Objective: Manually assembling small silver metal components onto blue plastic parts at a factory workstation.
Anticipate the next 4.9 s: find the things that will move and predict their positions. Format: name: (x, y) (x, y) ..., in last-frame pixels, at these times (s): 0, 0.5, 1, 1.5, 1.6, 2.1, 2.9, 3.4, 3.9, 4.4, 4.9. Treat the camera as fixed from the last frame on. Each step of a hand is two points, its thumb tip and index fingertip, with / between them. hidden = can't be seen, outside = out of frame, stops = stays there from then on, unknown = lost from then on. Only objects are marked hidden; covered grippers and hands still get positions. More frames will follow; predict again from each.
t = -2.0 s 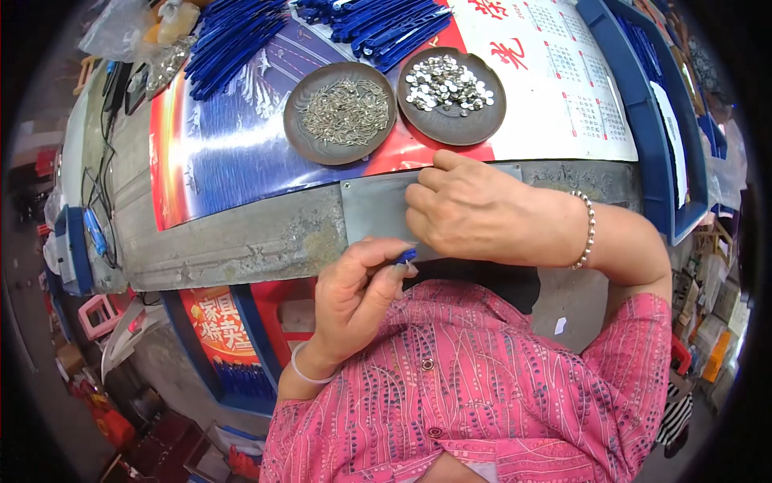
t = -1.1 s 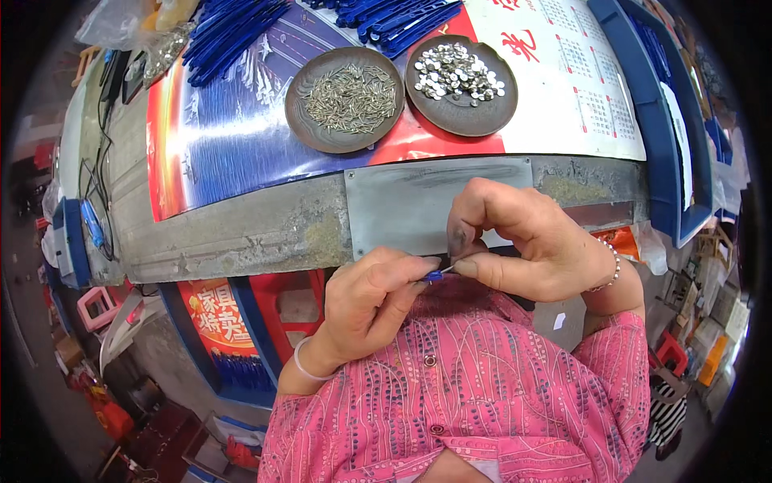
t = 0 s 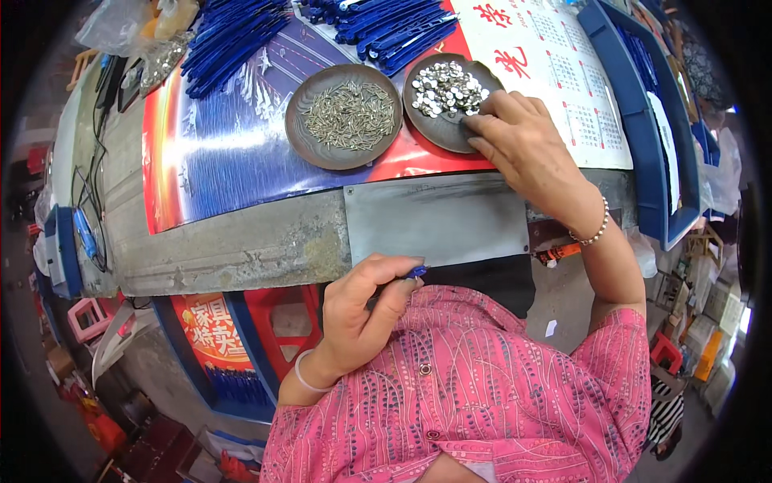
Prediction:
blue plastic stick: (415, 273) (413, 270) (426, 270) (419, 268) (418, 264) (415, 243) (447, 254) (434, 254) (435, 242) (425, 233) (440, 241)
right hand: (486, 142)/(480, 123) (490, 138)/(485, 132) (499, 125)/(493, 117) (483, 125)/(484, 119) (481, 135)/(482, 127) (483, 210)/(483, 196) (448, 274)/(464, 252) (438, 262)/(446, 239) (439, 241)/(442, 226) (440, 250)/(452, 234) (443, 260)/(457, 245)

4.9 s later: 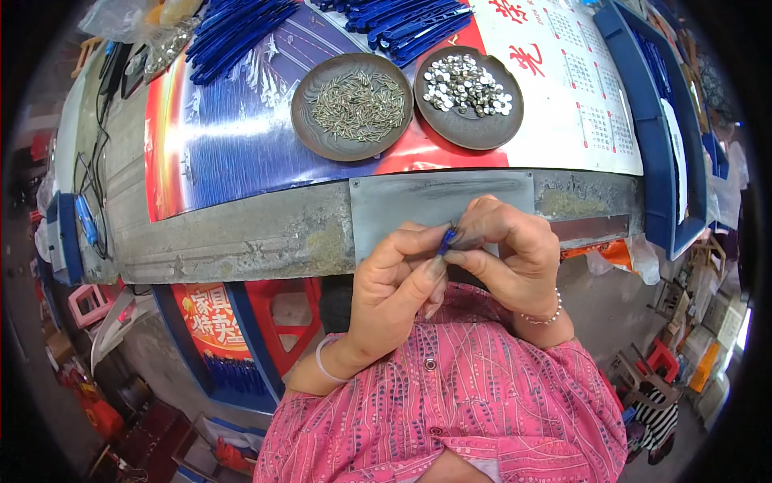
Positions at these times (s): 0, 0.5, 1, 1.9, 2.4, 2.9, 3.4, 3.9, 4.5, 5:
blue plastic stick: (446, 240) (447, 248) (448, 249) (477, 245) (456, 257) (438, 269) (453, 265) (429, 197) (353, 208) (455, 264)
left hand: (435, 265)/(440, 225) (438, 277)/(442, 240) (433, 273)/(435, 251) (454, 269)/(469, 242) (448, 281)/(453, 261) (430, 298)/(424, 282) (435, 275)/(443, 255) (458, 204)/(474, 190) (380, 213)/(397, 199) (442, 272)/(457, 250)
right hand: (449, 260)/(464, 245) (449, 265)/(476, 255) (449, 255)/(458, 242) (459, 255)/(467, 247) (492, 229)/(542, 176) (427, 277)/(453, 272) (479, 253)/(499, 230) (551, 229)/(548, 221) (537, 226)/(543, 221) (498, 242)/(501, 238)

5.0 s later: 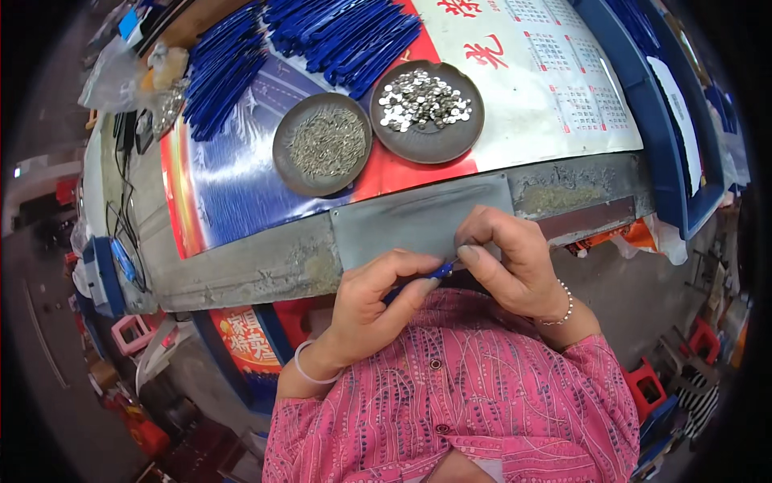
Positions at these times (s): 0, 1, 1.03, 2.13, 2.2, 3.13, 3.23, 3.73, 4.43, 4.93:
blue plastic stick: (432, 275) (441, 282) (442, 282) (415, 294) (411, 293) (447, 273) (448, 269) (413, 204) (426, 201) (430, 251)
small silver disc: (449, 273) (448, 282) (449, 282) (419, 252) (417, 251) (450, 276) hidden hidden hidden hidden
left hand: (421, 284)/(431, 262) (431, 298)/(435, 275) (432, 299)/(436, 276) (411, 266)/(433, 253) (406, 264)/(432, 253) (437, 295)/(440, 272) (435, 294)/(438, 272) (444, 207)/(459, 193) (445, 219)/(465, 199) (421, 273)/(423, 241)
right hand: (464, 252)/(470, 247) (456, 259)/(465, 264) (457, 258)/(467, 263) (478, 240)/(469, 255) (483, 236)/(471, 251) (433, 285)/(459, 282) (435, 287)/(458, 285) (518, 251)/(522, 256) (521, 251)/(522, 247) (446, 262)/(453, 247)

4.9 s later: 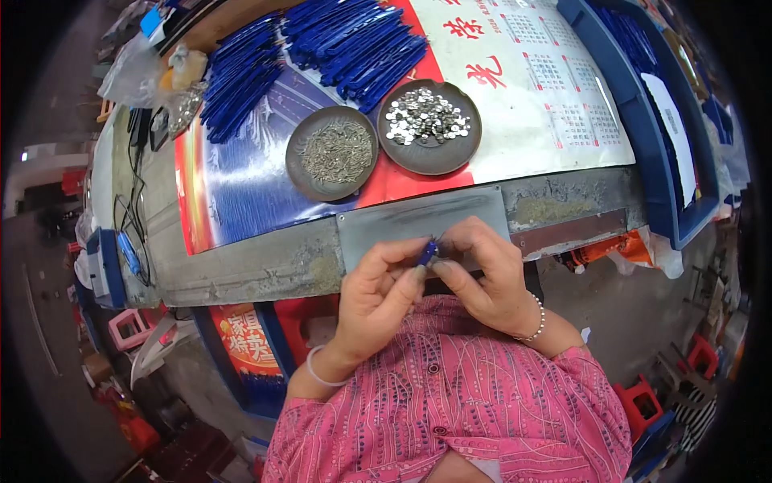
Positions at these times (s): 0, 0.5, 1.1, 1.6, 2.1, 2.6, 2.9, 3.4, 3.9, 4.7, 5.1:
blue plastic stick: (427, 254) (414, 274) (408, 267) (417, 279) (417, 272) (412, 280) (413, 279) (412, 277) (382, 301) (291, 386) hidden
left hand: (419, 273)/(421, 244) (408, 298)/(399, 271) (405, 296)/(399, 276) (410, 297)/(402, 281) (408, 292)/(402, 269) (405, 299)/(399, 284) (405, 298)/(397, 279) (397, 296)/(390, 277) (365, 307)/(358, 291) (296, 385)/(293, 383) (264, 339)/(264, 327)
right hand: (442, 264)/(449, 250) (401, 280)/(420, 273) (407, 275)/(420, 267) (414, 283)/(421, 276) (407, 273)/(419, 265) (408, 284)/(414, 278) (412, 271)/(414, 269) (416, 262)/(415, 259) (401, 280)/(394, 272) (358, 327)/(364, 310) (403, 305)/(396, 297)

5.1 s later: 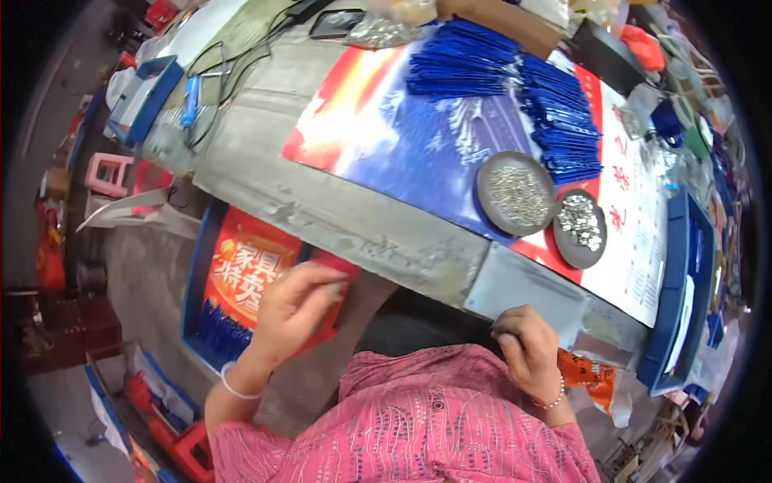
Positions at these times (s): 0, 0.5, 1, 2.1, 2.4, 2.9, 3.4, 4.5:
blue plastic stick: hidden hidden hidden (454, 81) (455, 96) (457, 109) (453, 243) (475, 292)
left hand: (327, 293)/(339, 280) (661, 408)/(666, 397) (487, 245)/(499, 235) (461, 96)/(464, 84) (462, 105)/(463, 95) (454, 111)/(457, 106) (457, 252)/(455, 232) (474, 302)/(474, 288)
right hand: (500, 338)/(503, 329) (541, 319)/(537, 316) (523, 337)/(531, 330) (514, 336)/(523, 329) (512, 335)/(523, 329) (513, 330)/(522, 326) (540, 218)/(544, 203) (534, 163)/(541, 163)

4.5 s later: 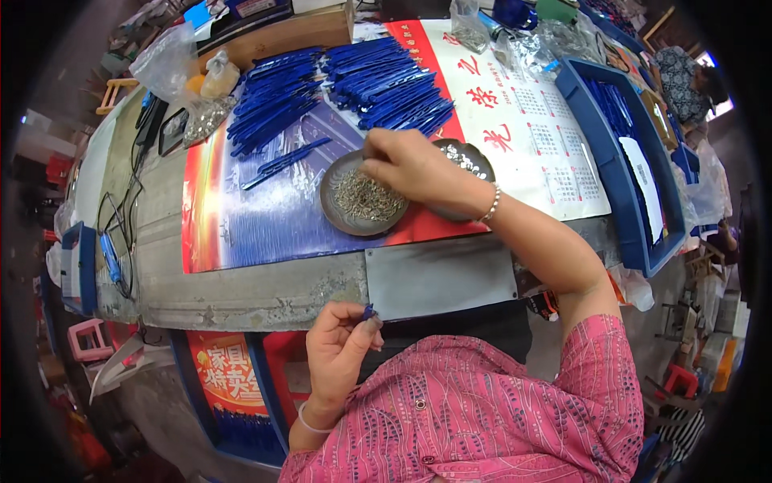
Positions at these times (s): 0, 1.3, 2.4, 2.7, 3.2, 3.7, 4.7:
blue plastic stick: (368, 314) (389, 335) (397, 300) (397, 303) (403, 300) (414, 285) (433, 298)
left hand: (371, 324)/(366, 312) (404, 348)/(408, 333) (395, 305)/(397, 289) (397, 307)/(399, 293) (402, 306)/(404, 290) (412, 298)/(414, 278) (427, 319)/(421, 293)
right hand: (365, 165)/(376, 157) (429, 333)/(422, 319) (492, 212)/(478, 201) (466, 214)/(459, 191) (469, 221)/(464, 197) (467, 267)/(467, 256) (430, 307)/(439, 288)

